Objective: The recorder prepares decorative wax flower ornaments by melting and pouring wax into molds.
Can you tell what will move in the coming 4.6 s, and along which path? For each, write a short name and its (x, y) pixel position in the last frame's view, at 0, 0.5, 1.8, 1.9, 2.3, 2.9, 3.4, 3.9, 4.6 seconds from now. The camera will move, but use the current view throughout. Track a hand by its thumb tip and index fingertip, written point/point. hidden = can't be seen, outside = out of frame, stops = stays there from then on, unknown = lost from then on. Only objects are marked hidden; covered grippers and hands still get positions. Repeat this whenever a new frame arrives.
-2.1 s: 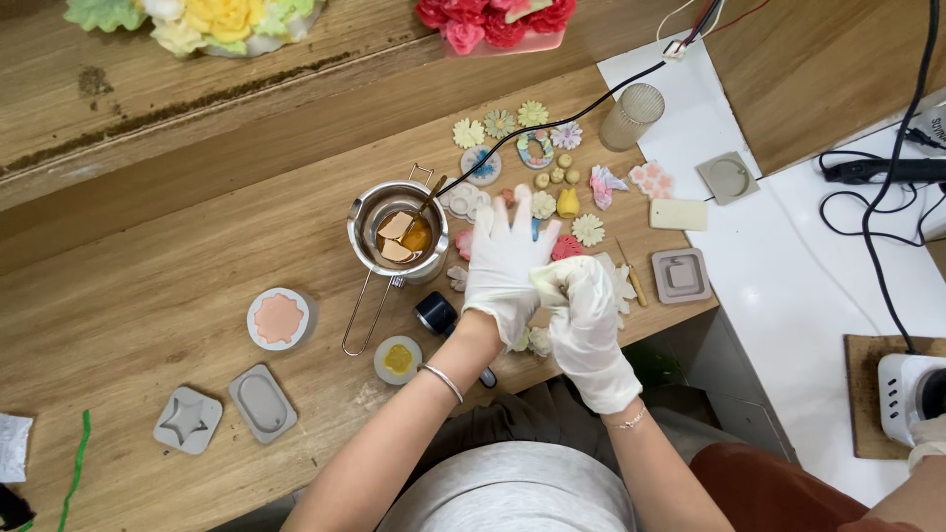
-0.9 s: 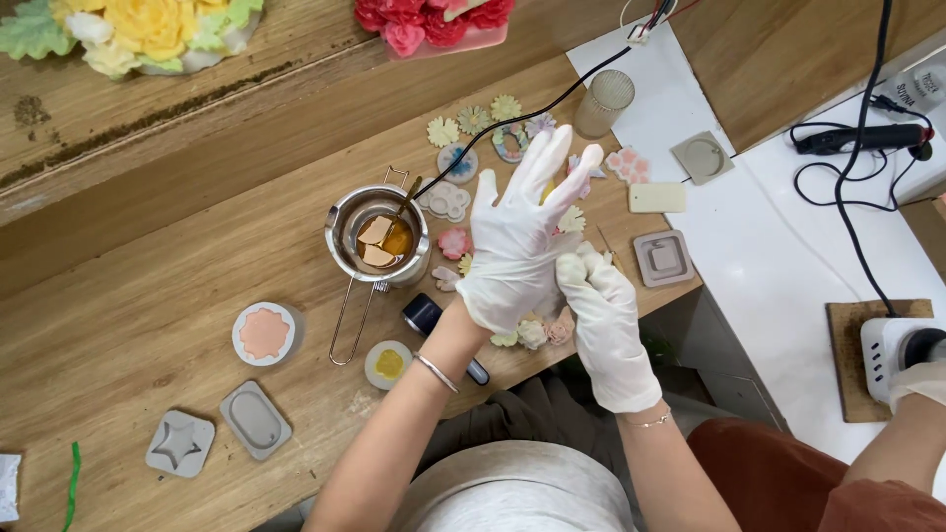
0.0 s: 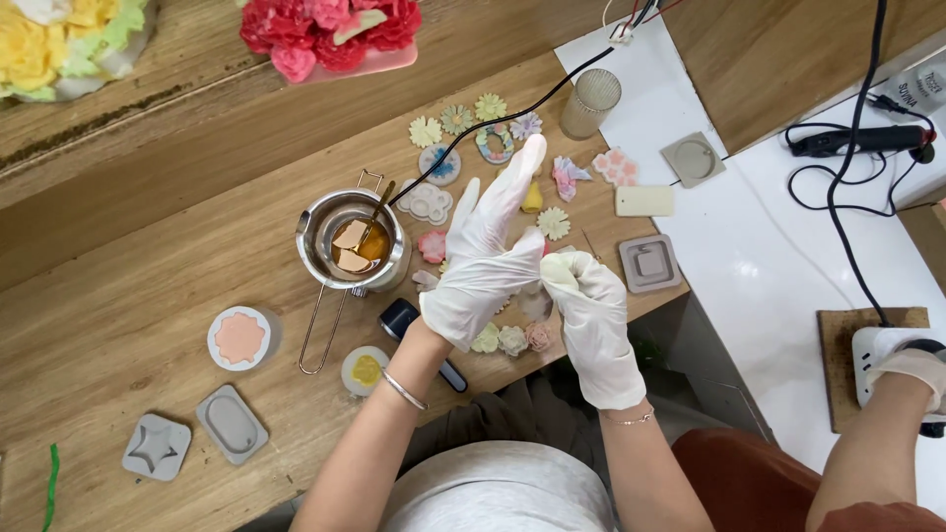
gold stirring spoon: (380, 208) (380, 208) (380, 208) (380, 208) (380, 208) (380, 208) (380, 208) (380, 208) (356, 222)
left hand: (543, 236)/(550, 149) (531, 207)/(487, 150) (325, 191)/(411, 163) (317, 189)/(415, 166) (228, 231)/(324, 155) (66, 287)/(119, 201) (301, 265)/(178, 210) (322, 302)/(253, 275) (366, 311)/(351, 304)
right hand: (547, 268)/(537, 281) (493, 282)/(495, 286) (394, 399)/(398, 385) (398, 389)/(396, 383) (389, 332)/(376, 344) (283, 434)/(270, 419) (269, 408)/(248, 397) (375, 220)/(387, 203) (345, 213)/(346, 210)

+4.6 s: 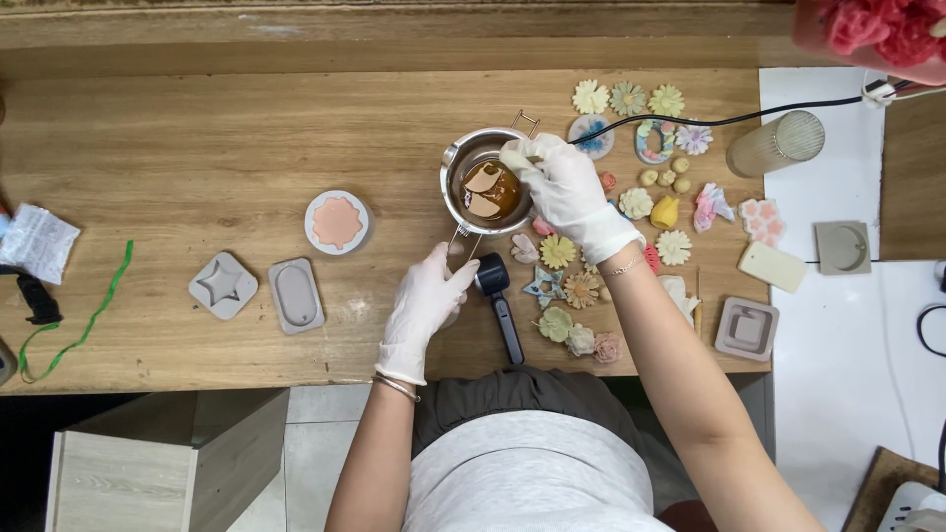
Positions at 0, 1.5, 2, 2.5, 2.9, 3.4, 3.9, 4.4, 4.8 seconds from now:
gold stirring spoon: (504, 171) (518, 173) (506, 192) (493, 205) (516, 180) (506, 205) (513, 209) (510, 190) (513, 211)
right hand: (506, 160)/(505, 156) (531, 180)/(530, 170) (515, 190)/(518, 181) (507, 195)/(505, 188) (526, 184)/(523, 177) (522, 216)/(515, 212) (525, 212)/(522, 205) (519, 189)/(518, 171) (523, 226)/(520, 213)

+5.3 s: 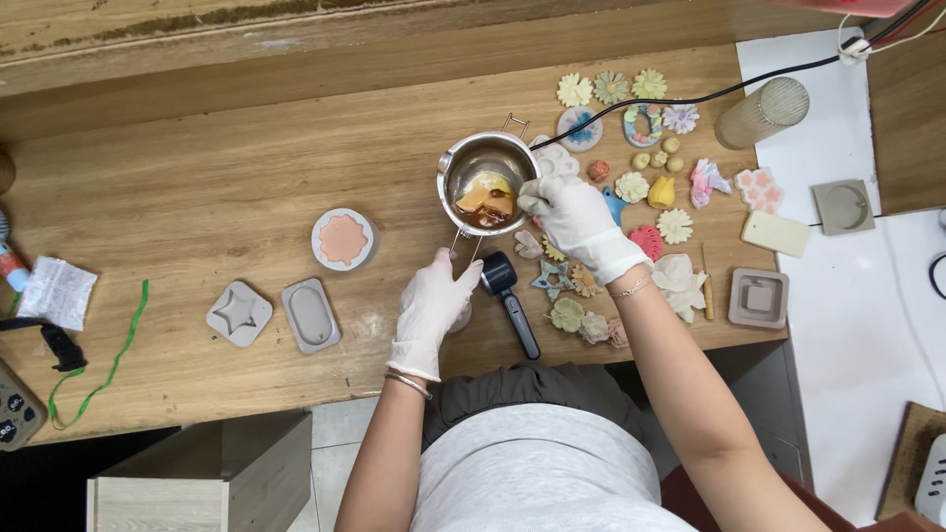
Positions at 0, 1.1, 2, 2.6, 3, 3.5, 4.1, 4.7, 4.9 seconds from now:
gold stirring spoon: (513, 197) (495, 207) (513, 181) (513, 193) (495, 210) (492, 213) (492, 217) (511, 204) (514, 176)
left hand: (480, 263)/(448, 255) (472, 269)/(451, 256) (473, 280)/(459, 273) stops
right hand: (524, 203)/(523, 196) (512, 209)/(505, 211) (517, 196)/(517, 185) (523, 208)/(523, 193) (508, 229)/(503, 220) (510, 221)/(505, 213) (505, 218)/(503, 221) (522, 204)/(522, 204) (531, 196)/(524, 187)

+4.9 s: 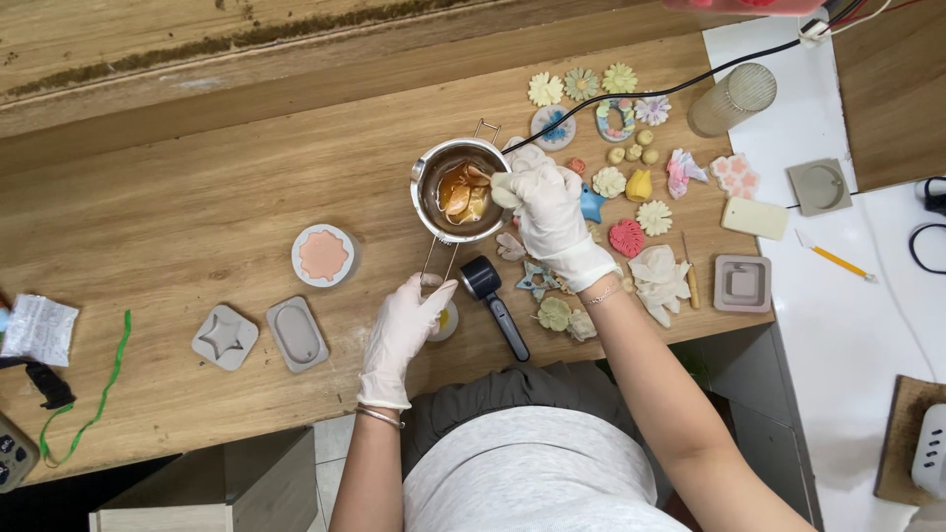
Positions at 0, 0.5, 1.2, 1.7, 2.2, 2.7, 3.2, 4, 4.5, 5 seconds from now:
gold stirring spoon: (485, 179) (479, 214) (489, 191) (474, 212) (466, 214) (480, 206) (480, 214) (477, 217) (481, 227) (489, 214)
right hand: (504, 198)/(495, 189) (490, 228)/(489, 224) (499, 209)/(499, 199) (484, 219)/(481, 213) (483, 215)/(474, 220) (497, 208)/(491, 208) (500, 210)/(488, 212) (490, 211)/(487, 224) (493, 213)/(493, 229) (503, 224)/(499, 214)

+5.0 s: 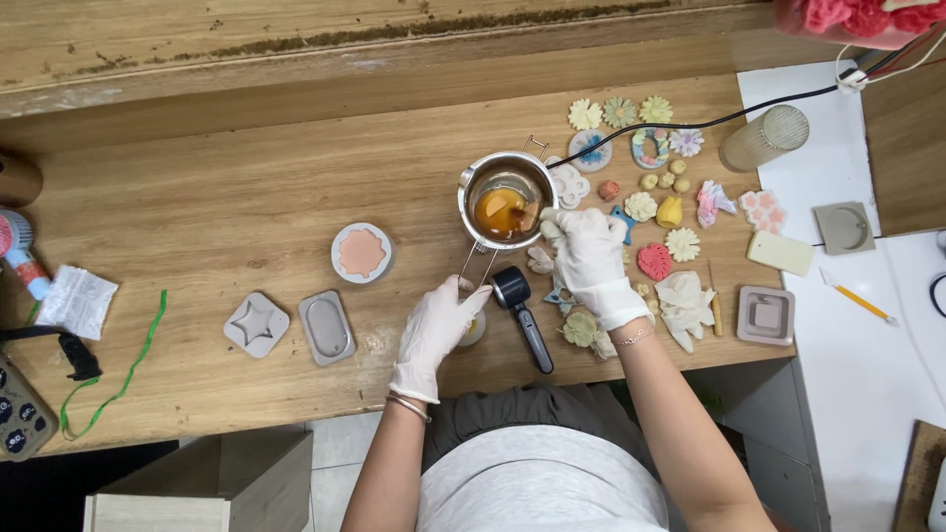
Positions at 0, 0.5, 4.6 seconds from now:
steel melting pot with wire handle: (507, 199) (507, 201) (541, 204)
gold stirring spoon: (534, 219) (523, 230) (551, 242)
left hand: (490, 286)/(468, 291) (481, 305)/(458, 270) unknown
right hand: (547, 229)/(542, 219) (533, 243)/(527, 231) unknown

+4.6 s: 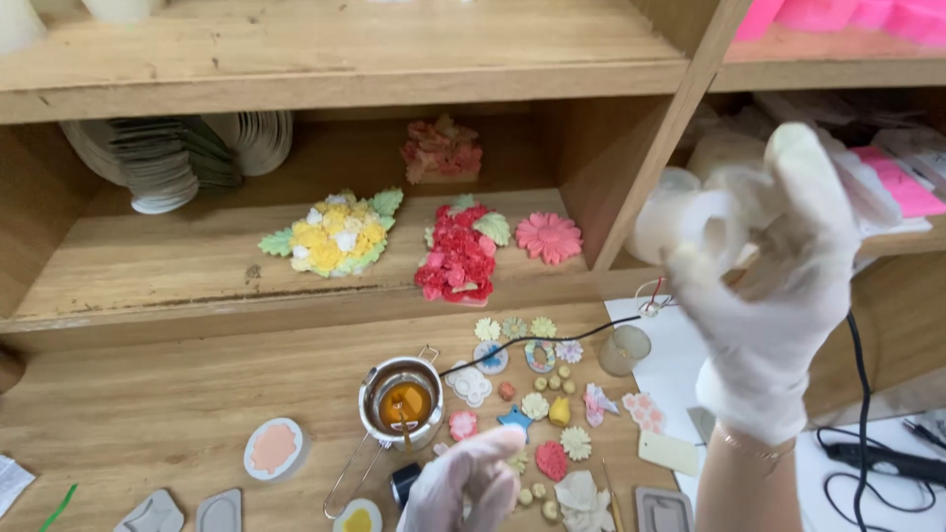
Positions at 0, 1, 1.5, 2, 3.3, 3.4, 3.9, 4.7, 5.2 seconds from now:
gold stirring spoon: (405, 429) (405, 429) (405, 429) (405, 429) (405, 429) (405, 429) (406, 416) (415, 395) (402, 398)
small round translucent silicone mold: (707, 233) (362, 409) (362, 437) (303, 467) outside outside (327, 491) (359, 476) (359, 476)
right hand: (675, 242)/(784, 159) (379, 419)/(390, 382) (375, 439)/(376, 425) (338, 436)/(299, 452) outside/(340, 514) outside/(348, 507) (415, 438)/(431, 417) (431, 398)/(425, 389) (419, 405)/(415, 395)

